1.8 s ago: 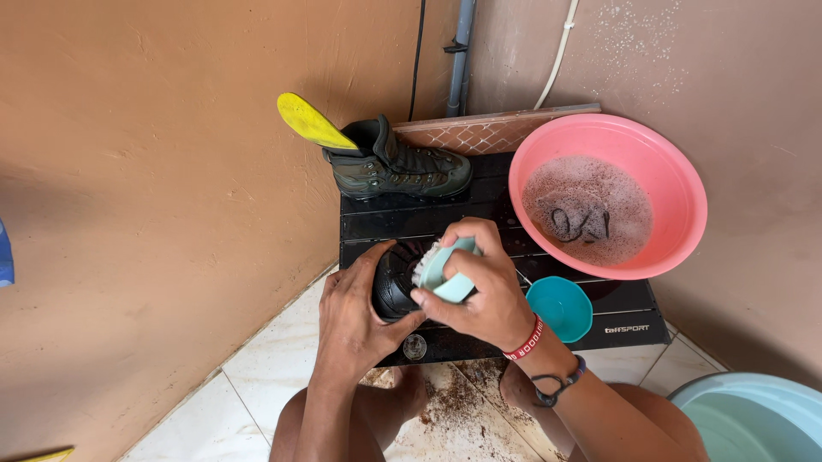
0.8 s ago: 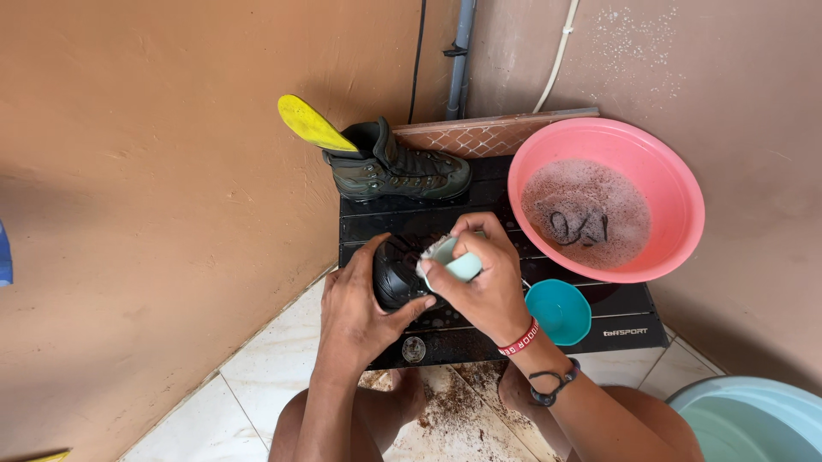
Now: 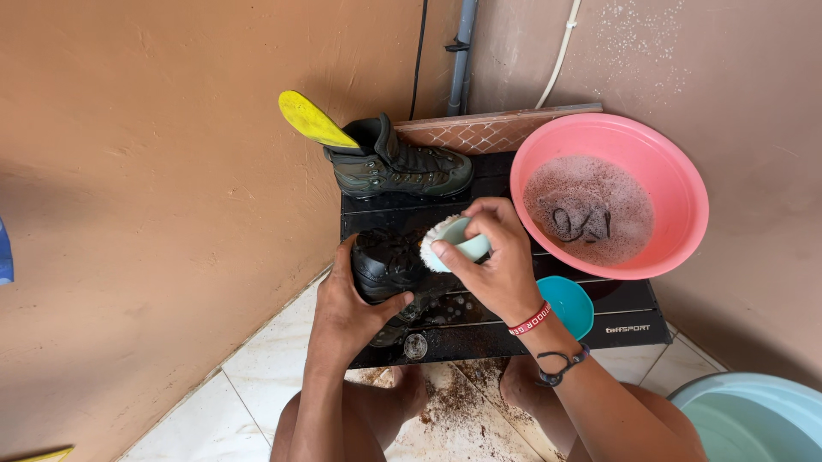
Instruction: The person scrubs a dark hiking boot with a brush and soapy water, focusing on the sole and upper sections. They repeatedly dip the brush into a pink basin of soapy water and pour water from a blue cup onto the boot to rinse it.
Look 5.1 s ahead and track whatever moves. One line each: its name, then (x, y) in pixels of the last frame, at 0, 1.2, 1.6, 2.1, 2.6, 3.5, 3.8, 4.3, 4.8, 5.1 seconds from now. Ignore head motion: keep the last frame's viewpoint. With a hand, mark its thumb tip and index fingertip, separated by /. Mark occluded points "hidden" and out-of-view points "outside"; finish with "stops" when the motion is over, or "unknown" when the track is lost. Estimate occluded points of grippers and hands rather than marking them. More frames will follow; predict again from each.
mint green scrub brush: (452, 244) (449, 271) (448, 275) (459, 263) (446, 249) (448, 258) (464, 261) (455, 270) (474, 259) (455, 259)
dark hiking boot without insole: (401, 269) (413, 270) (411, 268) (414, 267) (414, 272) (410, 270) (420, 269) stops
left hand: (411, 300)/(361, 235) (422, 307)/(385, 238) (426, 304)/(384, 240) (419, 297)/(377, 236) (423, 304)/(381, 241) (421, 301)/(373, 243) (419, 309)/(391, 241) (419, 311)/(392, 242) (412, 315)/(385, 247) (423, 313)/(386, 247)
right hand: (438, 242)/(467, 249) (426, 262)/(463, 277) (424, 266)/(452, 275) (441, 247)/(476, 267) (428, 233)/(455, 253) (431, 246)/(455, 262) (451, 241)/(489, 262) (436, 259)/(475, 271) (456, 242)/(498, 260) (433, 249)/(473, 260)

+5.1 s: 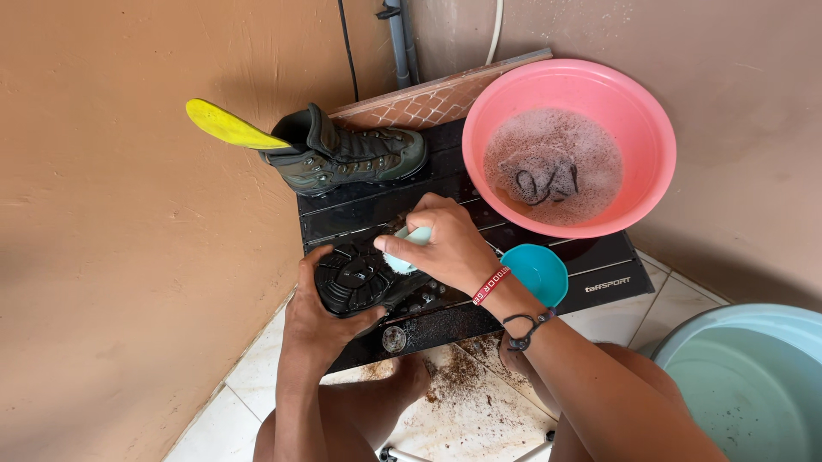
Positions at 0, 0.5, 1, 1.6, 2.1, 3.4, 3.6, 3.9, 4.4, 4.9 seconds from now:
mint green scrub brush: (406, 249) (404, 252) (419, 257) (408, 262) (405, 266) (395, 269) (402, 254) (406, 255) (398, 269) (399, 266)
dark hiking boot without insole: (375, 272) (379, 279) (392, 273) (386, 270) (383, 268) (378, 268) (384, 270) (384, 270) (377, 271) (377, 275)
left hand: (382, 311)/(334, 249) (388, 319)/(353, 256) (399, 318)/(358, 250) (408, 317)/(355, 258) (403, 310)/(354, 260) stops
right hand: (380, 244)/(425, 247) (381, 244)/(419, 251) (404, 285)/(416, 251) (387, 286)/(412, 262) (377, 285)/(411, 268) (393, 299)/(408, 292) (401, 276)/(418, 271) (402, 279)/(421, 274) (393, 292)/(410, 287) (395, 292)/(411, 283)

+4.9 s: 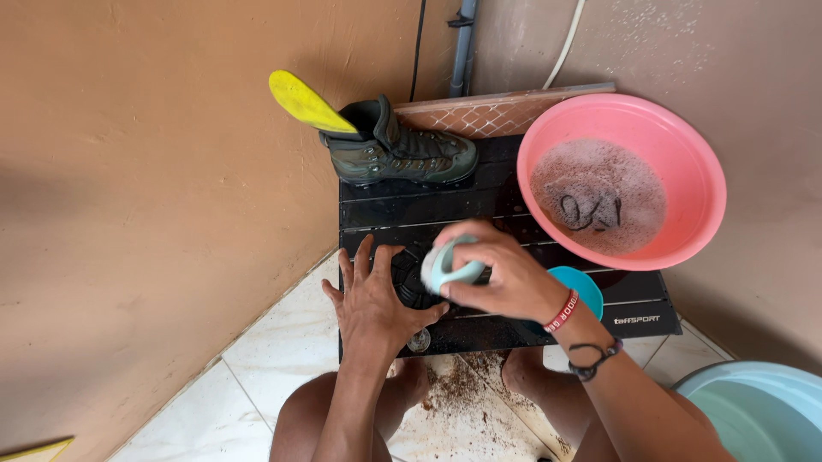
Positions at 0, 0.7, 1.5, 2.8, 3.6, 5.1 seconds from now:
mint green scrub brush: (451, 266) (421, 278) (415, 266) (439, 252) (467, 231) (443, 270)
dark hiking boot without insole: (420, 272) (465, 248) (472, 245) (431, 278) (444, 274) (429, 274)
left hand: (439, 310)/(400, 252) (425, 315)/(399, 255) (438, 315)/(389, 242) (446, 311)/(375, 240) (452, 319)/(407, 260) (438, 323)/(417, 260)
right hand: (444, 291)/(460, 284) (414, 303)/(430, 301) (404, 291)/(419, 289) (423, 262)/(439, 262) (457, 235)/(467, 236) (430, 277)/(432, 248)

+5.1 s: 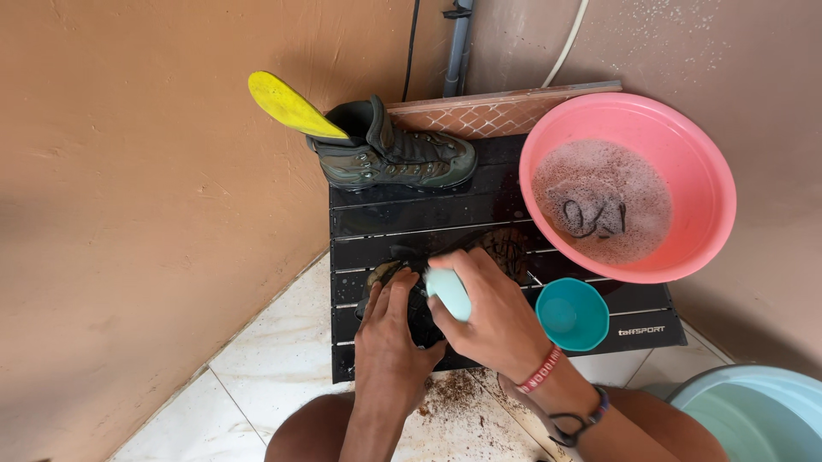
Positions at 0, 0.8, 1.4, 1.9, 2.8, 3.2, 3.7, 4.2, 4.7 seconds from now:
mint green scrub brush: (447, 291) (440, 278) (474, 295) (438, 276) (447, 303) (430, 270) (440, 286) (441, 288) (443, 296)
dark hiking boot without insole: (430, 293) (429, 301) (438, 287) (427, 297) (438, 274) (436, 300) (428, 302) (430, 308) (429, 286)
left hand: (440, 344)/(417, 278) (444, 344)/(417, 280) (443, 338)/(412, 277) (445, 343)/(416, 280) (438, 330)/(407, 278) (447, 339)/(408, 284) (447, 336)/(408, 280) (439, 337)/(412, 277) (433, 336)/(403, 266)
right hand: (433, 299)/(434, 267) (417, 292)/(426, 257) (476, 277)/(455, 261) (425, 282)/(428, 252) (431, 312)/(436, 291) (411, 274)/(423, 253) (424, 292)/(431, 273) (424, 294)/(429, 271) (422, 304)/(425, 283)

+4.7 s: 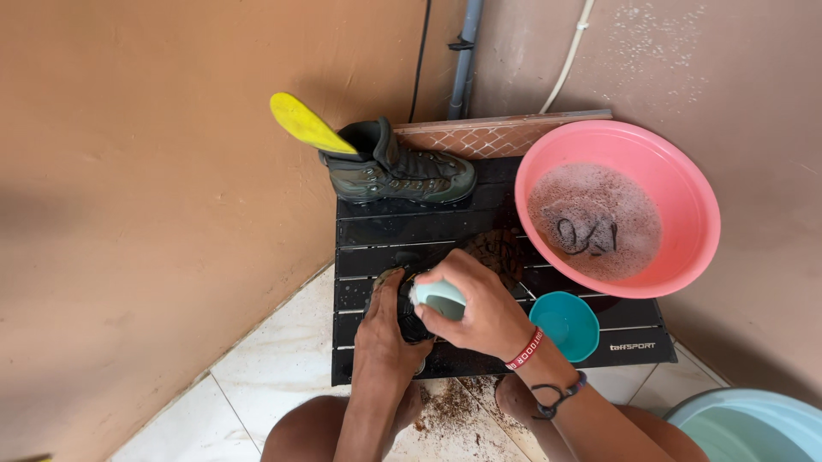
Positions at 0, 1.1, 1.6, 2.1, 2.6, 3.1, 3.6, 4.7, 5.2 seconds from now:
mint green scrub brush: (438, 299) (438, 292) (503, 277) (502, 289) (506, 267) (485, 265) (469, 270) (466, 329) (451, 309)
dark hiking boot without insole: (426, 293) (423, 294) (443, 292) (443, 304) (389, 279) (433, 273) (407, 244) (393, 277) (387, 284)
left hand: (429, 341)/(402, 273) (429, 345)/(403, 279) (444, 358)/(385, 284) (413, 313)/(397, 283) (407, 313)/(309, 231) (466, 322)/(425, 244) (441, 300)/(370, 236) (425, 386)/(441, 287) (399, 395)/(423, 293)
right hand: (418, 306)/(421, 287) (423, 298)/(426, 281) (479, 266)/(488, 254) (476, 275)/(481, 263) (500, 241)/(491, 232) (489, 250)/(481, 223) (459, 278)/(466, 228) (442, 359)/(446, 319) (423, 322)/(440, 288)

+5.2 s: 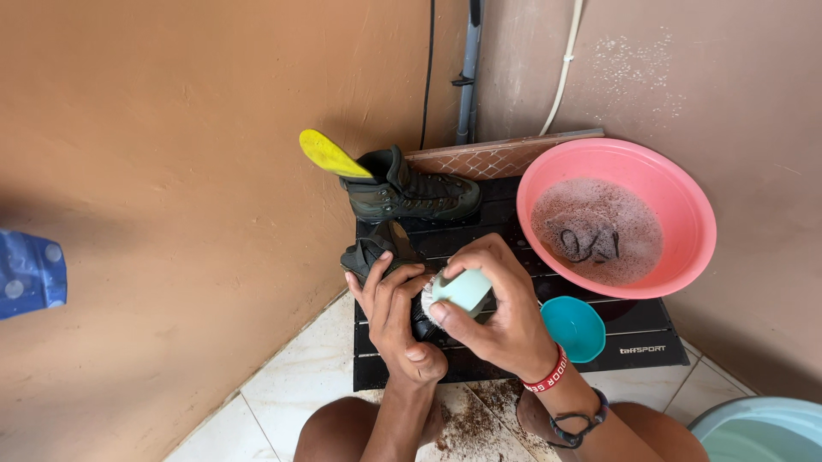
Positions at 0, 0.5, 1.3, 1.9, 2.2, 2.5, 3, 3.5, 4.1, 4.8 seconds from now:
mint green scrub brush: (456, 295) (464, 276) (451, 274) (450, 265) (452, 275) (451, 277) (449, 291) (433, 304) (442, 282) (442, 276)
left hand: (411, 354)/(433, 284) (397, 353)/(429, 280) (380, 355)/(411, 279) (385, 360)/(417, 280) (380, 360)/(423, 284) (370, 355)/(425, 285) (358, 347)/(421, 283) (354, 337)/(421, 282) (346, 336)/(413, 276) (339, 329)/(408, 274)
right hand: (432, 305)/(447, 279) (451, 277)/(463, 265) (430, 282)/(446, 269) (438, 265)/(448, 259) (441, 280)/(452, 266) (440, 284)/(449, 265) (433, 307)/(446, 286) (408, 321)/(425, 294) (422, 285)/(441, 270) (428, 274)/(442, 262)

